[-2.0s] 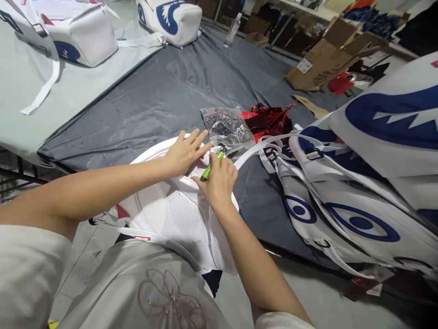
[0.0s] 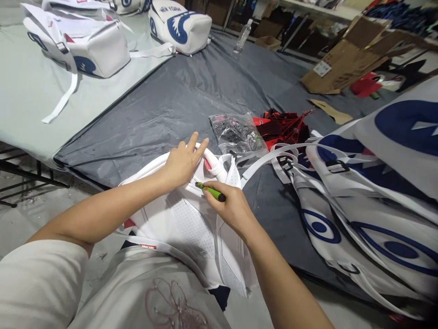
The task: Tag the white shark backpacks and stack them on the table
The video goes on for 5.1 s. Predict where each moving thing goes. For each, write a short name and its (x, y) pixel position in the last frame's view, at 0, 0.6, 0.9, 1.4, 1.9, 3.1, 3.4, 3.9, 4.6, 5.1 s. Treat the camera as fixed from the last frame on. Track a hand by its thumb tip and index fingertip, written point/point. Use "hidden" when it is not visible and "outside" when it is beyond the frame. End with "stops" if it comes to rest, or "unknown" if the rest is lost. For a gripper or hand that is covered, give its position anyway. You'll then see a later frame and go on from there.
white shark backpack: (186, 218) (187, 221) (187, 220) (184, 218) hidden (179, 213) (178, 210) (182, 207) (188, 216) (178, 221)
green pen-shaped tool: (211, 192) (207, 192) (207, 189) (201, 187) (199, 185) (241, 166) (227, 159) (231, 161) (232, 162) (192, 138)
right hand: (207, 192)/(201, 186) (205, 195)/(195, 188) (205, 194)/(195, 186) (209, 195)/(197, 191) (210, 195)/(197, 189) (213, 182)/(230, 165) (203, 186)/(221, 159) (211, 187)/(221, 160) (213, 181)/(224, 161) (180, 168)/(183, 140)

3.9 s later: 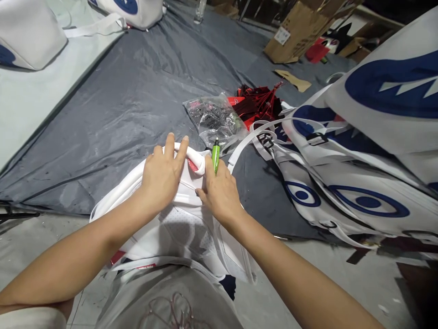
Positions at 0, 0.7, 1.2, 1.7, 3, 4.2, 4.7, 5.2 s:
white shark backpack: (174, 221) (183, 231) (174, 237) (179, 230) (181, 216) (179, 219) stops
green pen-shaped tool: (216, 155) (218, 158) (167, 139) (175, 139) (162, 138) (173, 137) (175, 180) (169, 180)
left hand: (176, 172)/(186, 138) (166, 175)/(169, 129) (156, 181)/(152, 134) (153, 174)/(156, 135) (152, 166)/(150, 145) (154, 172)/(149, 135) (151, 172)/(148, 137) (151, 169)/(151, 136)
right hand: (201, 188)/(205, 156) (202, 183)/(210, 158) (161, 176)/(158, 143) (166, 174)/(165, 142) (160, 165)/(154, 144) (172, 160)/(164, 147) (176, 184)/(164, 181) (174, 187)/(160, 180)

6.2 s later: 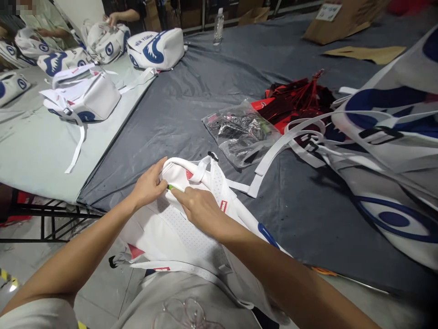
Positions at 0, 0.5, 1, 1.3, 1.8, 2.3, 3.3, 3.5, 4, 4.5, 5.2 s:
white shark backpack: (192, 235) (193, 233) (192, 229) (194, 231) (191, 230) (191, 232) (193, 231) (192, 233) (192, 233) (192, 233) (199, 241)
green pen-shaped tool: (172, 188) (178, 189) (179, 191) (177, 190) (174, 188) (173, 190) (259, 165) (245, 160) (260, 177) (230, 244) (183, 186)
small black label: hidden hidden hidden hidden hidden hidden hidden hidden (251, 168) (191, 248) (178, 194)
left hand: (164, 181)/(167, 158) (163, 181)/(167, 160) (163, 181)/(167, 159) (164, 180)/(166, 159) (163, 179)/(166, 159) (162, 179)/(166, 160) (178, 223)/(180, 226) (160, 229)/(163, 232) (131, 223)/(128, 219) (178, 250)/(180, 232) (154, 202)/(142, 186)
right hand: (188, 199)/(178, 195) (192, 195)/(179, 188) (191, 201)/(180, 196) (191, 202)/(177, 190) (185, 202)/(177, 195) (181, 199)/(174, 193) (260, 169)/(254, 163) (247, 163)/(245, 159) (267, 180)/(258, 176) (193, 244)/(193, 229) (184, 195)/(181, 193)

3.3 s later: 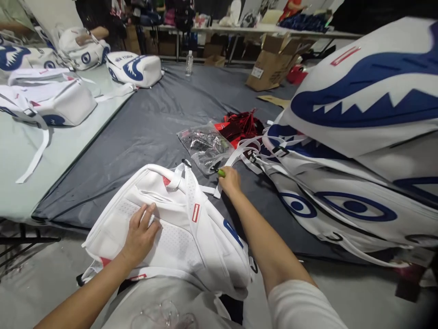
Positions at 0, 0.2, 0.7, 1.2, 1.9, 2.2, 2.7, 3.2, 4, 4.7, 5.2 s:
white shark backpack: (170, 233) (169, 235) (169, 235) (169, 235) (174, 242) (175, 242) (163, 245) (160, 236) (156, 228) (153, 185) outside
green pen-shaped tool: (221, 173) (211, 170) (222, 182) (199, 224) (162, 189) (155, 194) (139, 182) (139, 188) (175, 207) hidden outside
small black label: hidden hidden (215, 176) (171, 235) (157, 196) hidden hidden hidden hidden hidden hidden
left hand: (157, 225)/(158, 227) (139, 231)/(142, 233) (112, 225)/(109, 221) (159, 239)/(161, 225) (134, 206)/(122, 191) (138, 206)/(124, 192) (135, 205)/(122, 193) (133, 204)/(123, 192) (122, 203)/(117, 193) unknown
right hand: (222, 176)/(217, 172) (212, 172)/(211, 169) (226, 184)/(221, 182) (172, 228)/(172, 219) (163, 196)/(160, 196) (161, 199)/(158, 202) (142, 192)/(140, 196) (146, 195)/(143, 196) (186, 208)/(180, 204) outside/(404, 295) unknown

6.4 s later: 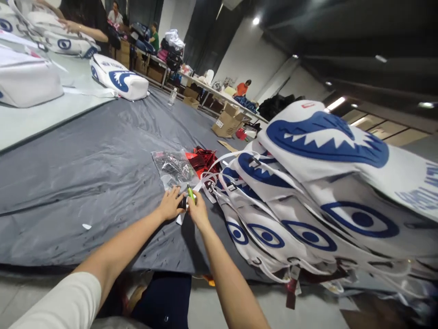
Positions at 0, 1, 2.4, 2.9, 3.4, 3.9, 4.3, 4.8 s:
small black label: (183, 202) (169, 190) hidden hidden hidden hidden hidden hidden
bunch of shiny red hang tags: (203, 162) (203, 162) hidden (212, 156) (192, 219) stops
left hand: (182, 210)/(184, 195) (170, 204)/(172, 188) (172, 201)/(173, 193) (171, 197)/(170, 189) (145, 177)/(144, 173) (186, 203)/(190, 202) (203, 206)/(205, 201) (199, 200)/(196, 197)
right hand: (189, 197)/(188, 191) (182, 202)/(185, 200) unknown

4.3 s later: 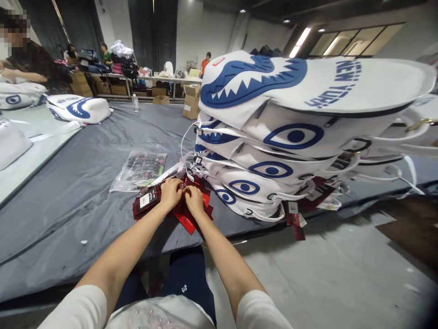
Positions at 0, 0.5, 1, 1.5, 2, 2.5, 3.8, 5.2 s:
single red hang tag: hidden hidden (208, 228) (230, 245) (229, 235) (229, 239) (246, 231) hidden
left hand: (182, 189)/(183, 184) (177, 185)/(175, 184) (220, 210)/(220, 204) (244, 234)/(242, 232) (238, 220)/(240, 221) (251, 216)/(245, 216) (252, 212)/(249, 214) (245, 219)/(245, 219)
right hand: (187, 194)/(183, 190) (183, 192)/(181, 195) (222, 212)/(216, 211) (252, 220)/(249, 209) (249, 216)/(245, 210) (258, 211)/(256, 214) (256, 206)/(255, 211) unknown

